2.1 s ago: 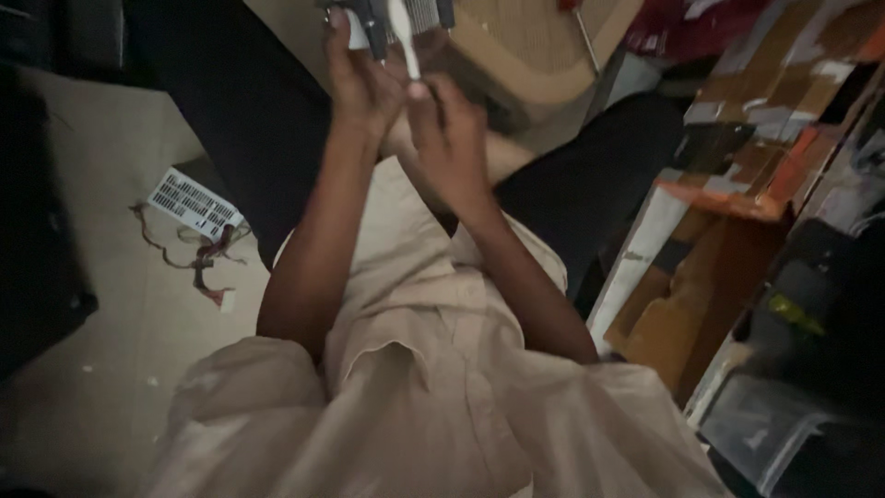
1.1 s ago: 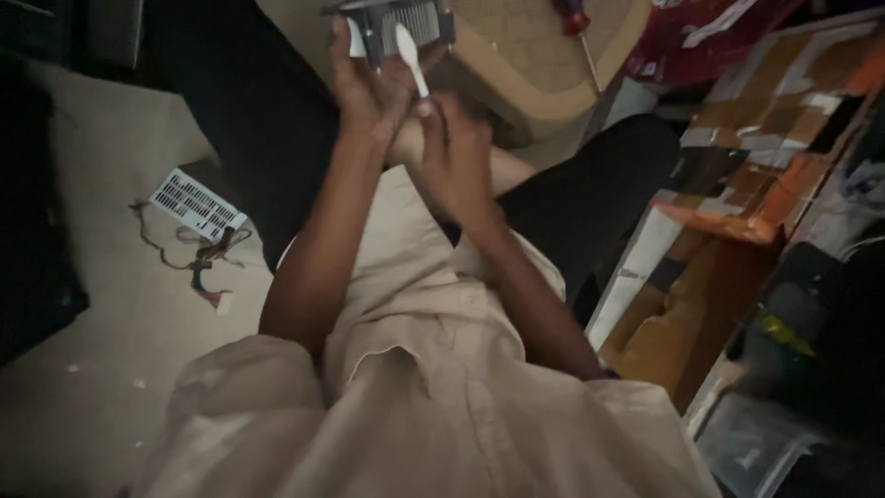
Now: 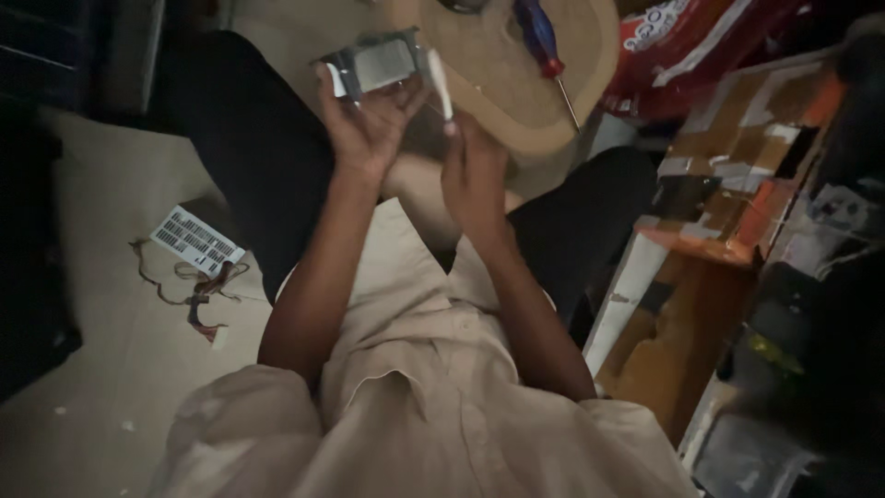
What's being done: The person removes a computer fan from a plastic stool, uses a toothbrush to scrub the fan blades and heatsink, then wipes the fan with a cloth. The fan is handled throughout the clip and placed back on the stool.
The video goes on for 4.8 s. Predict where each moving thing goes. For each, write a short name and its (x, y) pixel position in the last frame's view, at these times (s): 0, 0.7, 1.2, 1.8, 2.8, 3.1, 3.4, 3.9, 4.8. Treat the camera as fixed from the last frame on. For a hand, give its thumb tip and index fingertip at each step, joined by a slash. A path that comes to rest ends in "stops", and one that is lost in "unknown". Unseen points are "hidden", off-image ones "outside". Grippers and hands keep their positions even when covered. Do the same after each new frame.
round finned metal heatsink: (376, 65) (424, 103) (430, 115) (413, 91) (411, 92) (410, 97) (409, 106) (399, 92) (445, 117)
white toothbrush: (445, 102) (473, 89) (451, 107) (447, 150) (481, 150) (466, 161) (465, 163) (515, 159) (504, 118)
left hand: (315, 76)/(378, 53) (370, 78)/(425, 70) (413, 116)/(417, 50) (369, 115)/(403, 56) (366, 116)/(400, 62) (360, 125)/(393, 67) (360, 125)/(392, 70) (342, 116)/(393, 64) (429, 131)/(437, 60)
right hand: (453, 140)/(444, 128) (432, 128)/(465, 70) (447, 145)/(470, 82) (447, 165)/(445, 173) (468, 170)/(457, 177) (463, 179)/(454, 184) (469, 170)/(458, 186) (467, 178)/(480, 171) (472, 162)/(505, 105)

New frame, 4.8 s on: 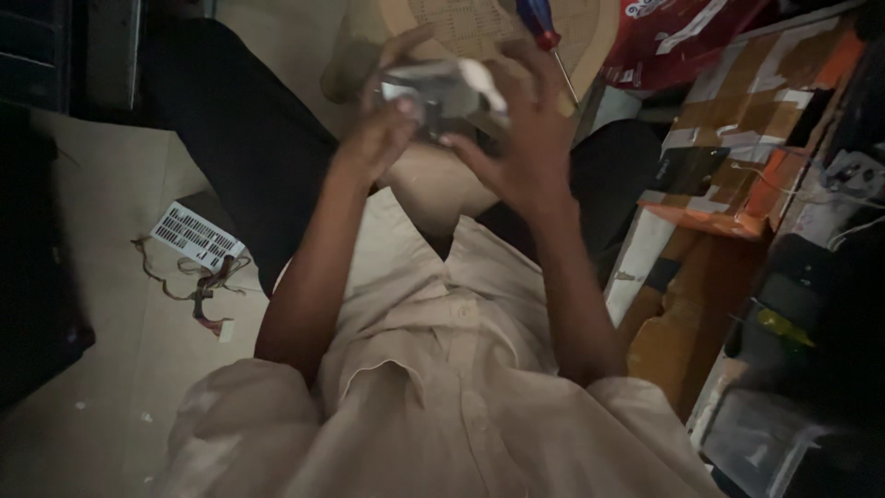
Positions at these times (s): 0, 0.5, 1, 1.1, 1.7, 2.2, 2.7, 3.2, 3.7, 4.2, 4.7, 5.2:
round finned metal heatsink: (429, 97) (406, 66) (406, 67) (414, 80) (406, 68) (410, 76) (443, 120) (431, 98) (425, 81) (414, 90) (412, 75) (403, 74)
white toothbrush: (491, 94) (455, 141) (464, 125) (467, 106) (454, 137) (514, 133) (467, 116) (489, 128) (459, 125) (452, 142) (465, 122) (476, 110)
left hand: (413, 113)/(419, 36) (384, 86)/(382, 42) (385, 97)/(385, 42) (392, 101)/(390, 46) (382, 95)/(382, 47) (370, 95)/(402, 47) (437, 136)/(431, 45) (403, 116)/(419, 37) (398, 105)/(409, 54) (388, 102)/(394, 43) (380, 97)/(397, 35) (366, 93)/(390, 48)
right hand: (460, 143)/(490, 81) (473, 151)/(461, 174) (471, 145)/(457, 162) (474, 137)/(460, 155) (468, 150)/(457, 168) (461, 149)/(479, 141) (461, 150)/(468, 92) (492, 149)/(473, 171) (456, 155)/(450, 172) (450, 156)/(447, 162) (465, 142)/(457, 156) (476, 141)/(463, 161)

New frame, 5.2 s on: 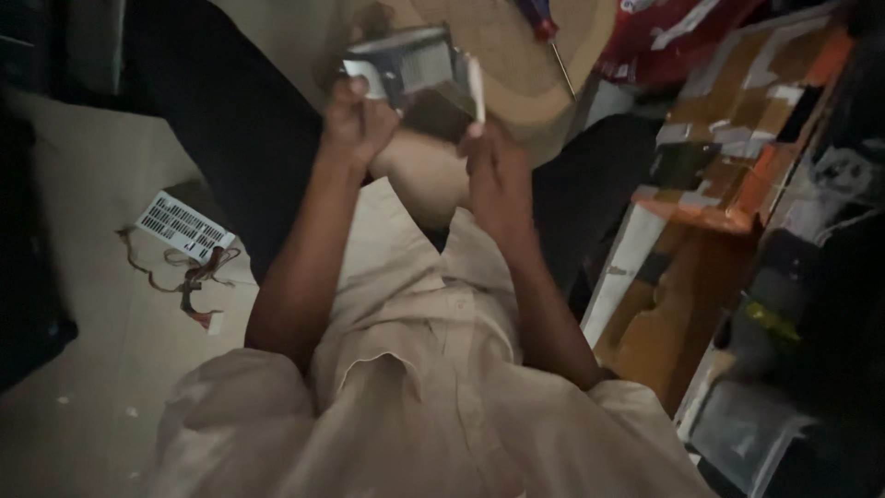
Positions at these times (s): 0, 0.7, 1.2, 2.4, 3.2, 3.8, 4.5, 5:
round finned metal heatsink: (405, 65) (439, 77) (421, 80) (425, 95) (421, 93) (432, 103) (424, 95) (413, 85)
white toothbrush: (478, 105) (509, 58) (537, 56) (457, 125) (449, 116) (465, 121) (478, 130) (435, 192)
left hand: (367, 84)/(392, 38) (374, 76)/(440, 63) (368, 67)/(431, 51) (375, 87)/(420, 70) (373, 67)/(424, 67) (395, 85)/(434, 70) (376, 67)/(428, 63) (359, 52)/(421, 51)
right hand: (478, 136)/(464, 157) (453, 107)/(487, 46) (505, 82)/(510, 83) (452, 160)/(447, 143) (451, 142)/(452, 141) (464, 136)/(463, 137) (485, 143)/(489, 150) (445, 195)/(449, 186)

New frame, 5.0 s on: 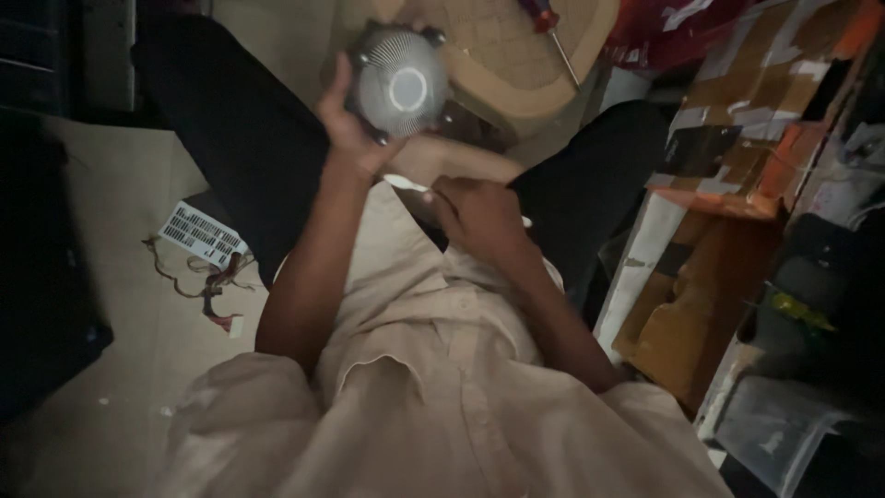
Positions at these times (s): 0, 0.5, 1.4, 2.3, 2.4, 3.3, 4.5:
round finned metal heatsink: (398, 86) (403, 90) (396, 91) (390, 85) (385, 82) (246, 237) (275, 150)
white toothbrush: (429, 191) (447, 204) hidden hidden hidden hidden hidden
left hand: (339, 58)/(403, 50) (348, 60)/(408, 43) (341, 62)/(403, 30) (327, 64)/(395, 20) (323, 64)/(387, 25) (182, 233)/(201, 184) (231, 156)/(238, 112)
right hand: (439, 194)/(442, 184) (465, 218)/(457, 203) (825, 343)/(832, 340) (634, 207)/(630, 203) (615, 185)/(611, 183) (599, 147)/(595, 146) (567, 65)/(565, 61)

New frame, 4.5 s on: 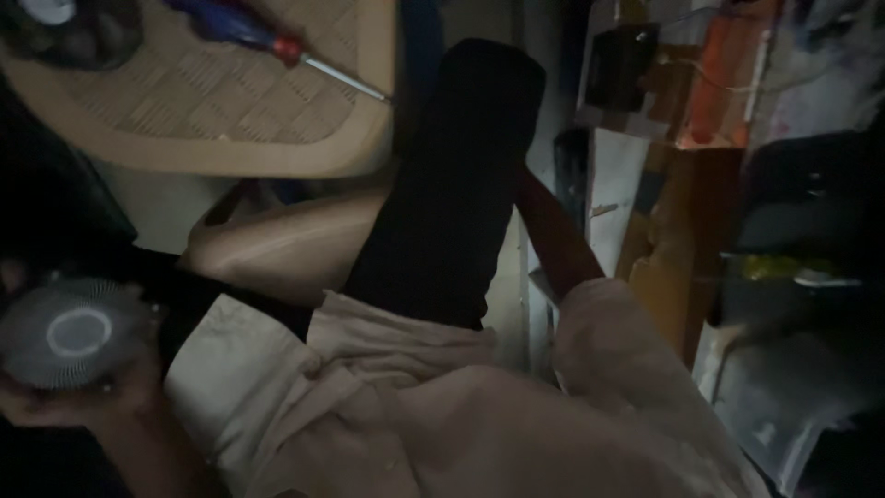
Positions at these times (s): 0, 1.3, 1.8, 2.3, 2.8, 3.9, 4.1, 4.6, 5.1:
round finned metal heatsink: (75, 332) (289, 217) (288, 219) (288, 229) (274, 208) (308, 143) (310, 149) (311, 149) (319, 149)
blue cloth: (419, 48) (419, 48) (419, 48) (429, 215) (352, 242) (356, 204) (352, 216) (342, 239) (343, 230)
left hand: outside/(26, 293) (235, 187)/(283, 175) (223, 188)/(298, 171) (229, 198)/(299, 184) (211, 179)/(281, 164) (240, 117)/(313, 103) (242, 122)/(315, 104) (244, 119)/(319, 103) (259, 124)/(318, 110)
right hand: (474, 133)/(474, 127) (508, 177)/(502, 171) (505, 149)/(500, 147) (448, 219)/(454, 217) (333, 275)/(350, 275) (408, 207)/(413, 203) (379, 231)/(403, 223) (355, 272)/(364, 272) (383, 262)/(390, 264)

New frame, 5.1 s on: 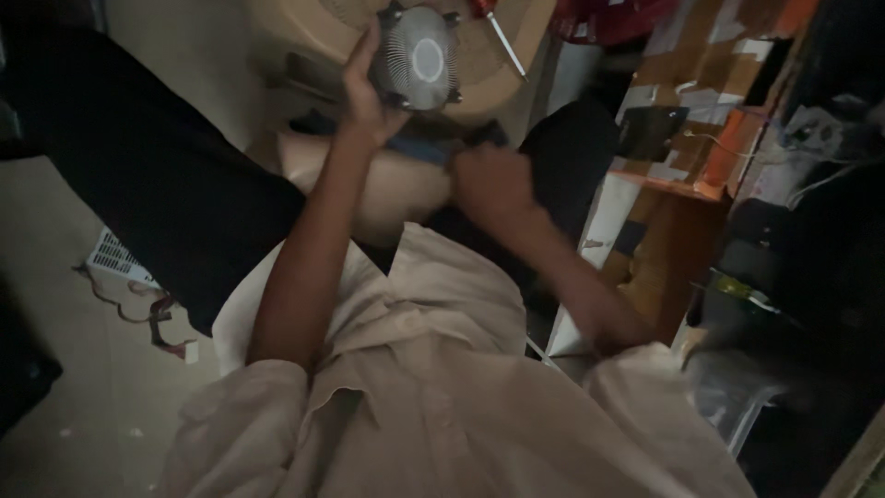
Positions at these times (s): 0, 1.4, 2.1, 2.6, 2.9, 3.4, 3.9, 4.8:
round finned metal heatsink: (418, 58) (256, 81) (300, 69) (305, 87) (262, 92) (264, 99) (272, 89) (289, 106)
blue cloth: (422, 148) (485, 156) (374, 127) (387, 131) (502, 143) (493, 142) (493, 142) (433, 145)
beige plastic stool: (401, 39) (401, 39) (401, 39) (401, 39) (401, 39) (424, 47) (415, 38) (410, 69)
left hand: (368, 27)/(418, 19) (169, 81)/(249, 40) (213, 45)/(298, 18) (216, 64)/(312, 27) (165, 79)/(262, 35) (174, 83)/(267, 45) (185, 62)/(273, 22) (217, 77)/(290, 38)
right hand: (465, 177)/(470, 179) (537, 177)/(547, 182) (385, 199)/(377, 155) (396, 169)/(411, 150) (579, 83)/(586, 76) (529, 46)/(546, 36) (529, 72)/(544, 67) (344, 131)/(334, 100)

